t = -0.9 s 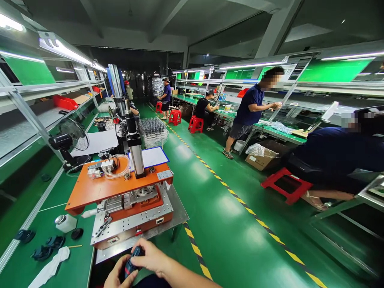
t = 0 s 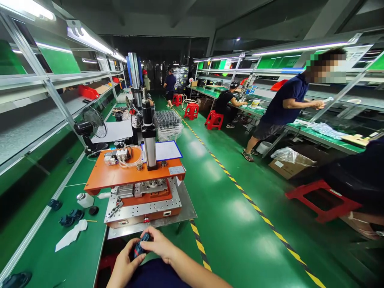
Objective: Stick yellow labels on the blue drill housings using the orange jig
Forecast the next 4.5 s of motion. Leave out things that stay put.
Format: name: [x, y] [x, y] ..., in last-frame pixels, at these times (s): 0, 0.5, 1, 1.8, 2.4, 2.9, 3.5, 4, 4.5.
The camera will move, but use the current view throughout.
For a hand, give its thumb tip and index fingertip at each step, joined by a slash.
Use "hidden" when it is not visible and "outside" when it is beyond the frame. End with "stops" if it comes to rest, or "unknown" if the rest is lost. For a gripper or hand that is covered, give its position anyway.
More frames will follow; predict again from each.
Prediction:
blue drill housing: [141, 246] [142, 243] [142, 244] [140, 247] [143, 246] [150, 240] [148, 238] [138, 228] [153, 192]
blue drill housing: hidden hidden hidden hidden hidden hidden hidden [156, 188] [174, 199]
right hand: [139, 247]/[142, 238] [141, 244]/[143, 236] [141, 243]/[143, 238] [139, 245]/[140, 241] [140, 246]/[144, 238] [147, 245]/[149, 235] [144, 239]/[147, 235] [159, 190]/[158, 186] [175, 201]/[176, 196]

